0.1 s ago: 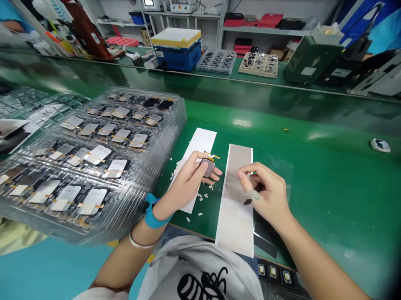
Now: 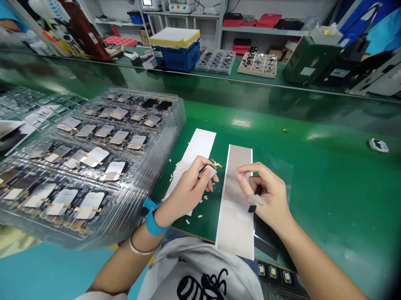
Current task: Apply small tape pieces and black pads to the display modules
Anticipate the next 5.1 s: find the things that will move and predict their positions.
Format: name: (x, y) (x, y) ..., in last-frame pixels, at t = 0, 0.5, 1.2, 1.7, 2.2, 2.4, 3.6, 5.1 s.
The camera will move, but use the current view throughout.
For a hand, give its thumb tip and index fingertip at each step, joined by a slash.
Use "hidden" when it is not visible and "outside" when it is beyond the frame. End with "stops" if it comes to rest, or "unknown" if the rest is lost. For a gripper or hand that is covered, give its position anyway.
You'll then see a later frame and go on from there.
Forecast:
black tweezers with taped handle: (255, 200) (232, 209) (244, 174) (251, 174) (250, 191) (248, 190) (283, 214) (287, 214)
display module with orange flex cable: (209, 171) (214, 181) (214, 185) (215, 184) (215, 185) (215, 186) (223, 227) (229, 196)
left hand: (214, 168)/(215, 170) (222, 180)/(222, 182) (218, 181)/(216, 184) (220, 182)/(216, 183) (220, 182)/(218, 183) (220, 183)/(218, 183) (224, 239)/(232, 244) (228, 188)/(230, 190)
right hand: (239, 176)/(237, 175) (231, 182)/(226, 177) (223, 177)/(230, 185) (222, 179)/(221, 187) (222, 183)/(221, 188) (222, 182)/(221, 187) (261, 204)/(262, 209) (262, 200)/(271, 205)

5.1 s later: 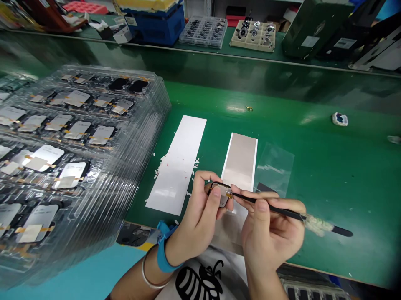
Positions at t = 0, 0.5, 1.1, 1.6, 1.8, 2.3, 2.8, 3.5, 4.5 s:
black tweezers with taped handle: (289, 214) (335, 215) (337, 199) (335, 197) (335, 197) (375, 215) (357, 239) (339, 244) (332, 236)
display module with orange flex cable: (221, 194) (243, 207) (258, 211) (260, 212) (261, 212) (246, 209) (237, 205) (242, 199) (245, 195)
left hand: (219, 186)/(222, 187) (250, 210)/(252, 207) (258, 221)/(265, 220) (261, 219)/(268, 218) (259, 218)/(268, 217) (258, 211)/(262, 209) (248, 204)/(262, 197) (250, 205)/(259, 173) (249, 203)/(257, 168)
right hand: (259, 198)/(270, 203) (302, 202)/(311, 205) (304, 189)/(311, 191) (303, 189)/(308, 191) (301, 189)/(307, 192) (330, 195)/(342, 203) (297, 215)/(318, 220) (285, 216)/(307, 226) (289, 213)/(305, 218)

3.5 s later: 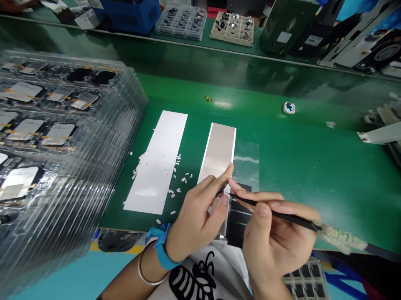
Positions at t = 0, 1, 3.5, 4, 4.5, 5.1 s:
black tweezers with taped handle: (298, 221) (293, 215) hidden hidden (266, 156) (269, 166)
display module with orange flex cable: (221, 191) (223, 187) (55, 69) stops
display module with orange flex cable: (80, 76) (80, 76) (80, 76) (80, 76) (80, 75) (45, 127)
left hand: (227, 196)/(235, 164) (226, 194)/(233, 160) (46, 39)/(60, 40) (59, 56)/(53, 53) (84, 66)/(72, 70) (31, 133)/(50, 139)

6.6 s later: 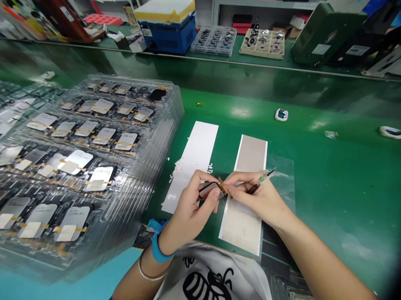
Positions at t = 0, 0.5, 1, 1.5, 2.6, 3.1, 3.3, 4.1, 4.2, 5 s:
black tweezers with taped handle: (260, 181) (258, 182) (257, 196) (308, 199) (316, 195) (332, 211) (339, 234) (324, 235) (324, 235) (339, 239)
display module with orange flex cable: (211, 189) (213, 190) (212, 190) (230, 223) (243, 213) stops
small beige tape piece: hidden hidden hidden hidden (264, 191) (266, 204) (256, 209) (251, 213) (251, 213) (247, 213)
left hand: (218, 188)/(216, 187) (217, 188)/(216, 189) (218, 188)/(216, 188) (233, 224)/(238, 220) (249, 211)/(247, 211) (250, 210)/(246, 207) (251, 210)/(245, 207) (246, 206)/(249, 206) (246, 208)/(249, 206) (250, 206)/(243, 206)
right hand: (221, 186)/(222, 194) (221, 186)/(221, 195) (219, 189)/(221, 196) (284, 190)/(266, 199) (296, 187)/(298, 189) (302, 205)/(314, 205) (294, 217)/(313, 222) (281, 219)/(300, 224) (281, 219)/(299, 224) (302, 220)/(322, 227)

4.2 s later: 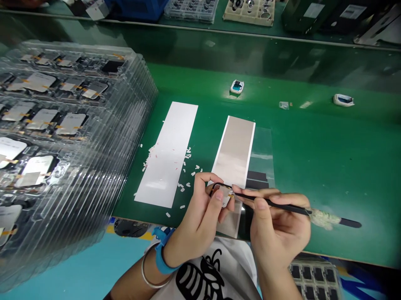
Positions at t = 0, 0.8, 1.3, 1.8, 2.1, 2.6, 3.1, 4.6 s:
black tweezers with taped handle: (296, 209) (309, 213) (332, 170) (326, 175) (329, 176) (374, 244) (342, 242) (333, 237)
display module with orange flex cable: (222, 193) (219, 193) (242, 184) (261, 196) (261, 196) (245, 199) (244, 192) (242, 188)
left hand: (220, 189)/(224, 187) (224, 187)/(219, 188) (243, 193)/(247, 185) (257, 202)/(265, 198) (255, 200)/(263, 196) (246, 194)/(262, 178) (244, 194)/(252, 159) (242, 192)/(250, 157)
right hand: (255, 198)/(272, 201) (275, 197)/(294, 202) (290, 167)/(299, 168) (290, 173)/(295, 174) (294, 173)/(301, 174) (294, 211)/(327, 220) (272, 208)/(305, 221) (270, 204)/(299, 213)

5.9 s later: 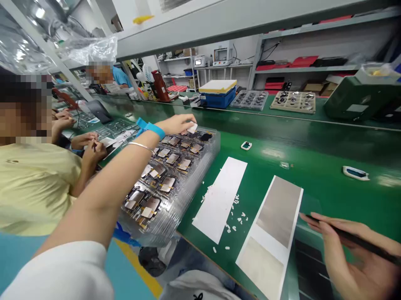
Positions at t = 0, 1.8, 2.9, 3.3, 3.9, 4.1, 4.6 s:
black tweezers with taped handle: (354, 240) hidden (269, 204) (276, 211) (276, 222) (277, 228) (287, 206)
display module with orange flex cable: (206, 137) (237, 267) (234, 213) (234, 213) (235, 215) stops
left hand: (196, 126)/(195, 126) (235, 249)/(241, 249) (239, 212)/(236, 214) (239, 213)/(236, 215) (236, 214)/(235, 215) (239, 215)/(236, 214) (240, 213)/(236, 214)

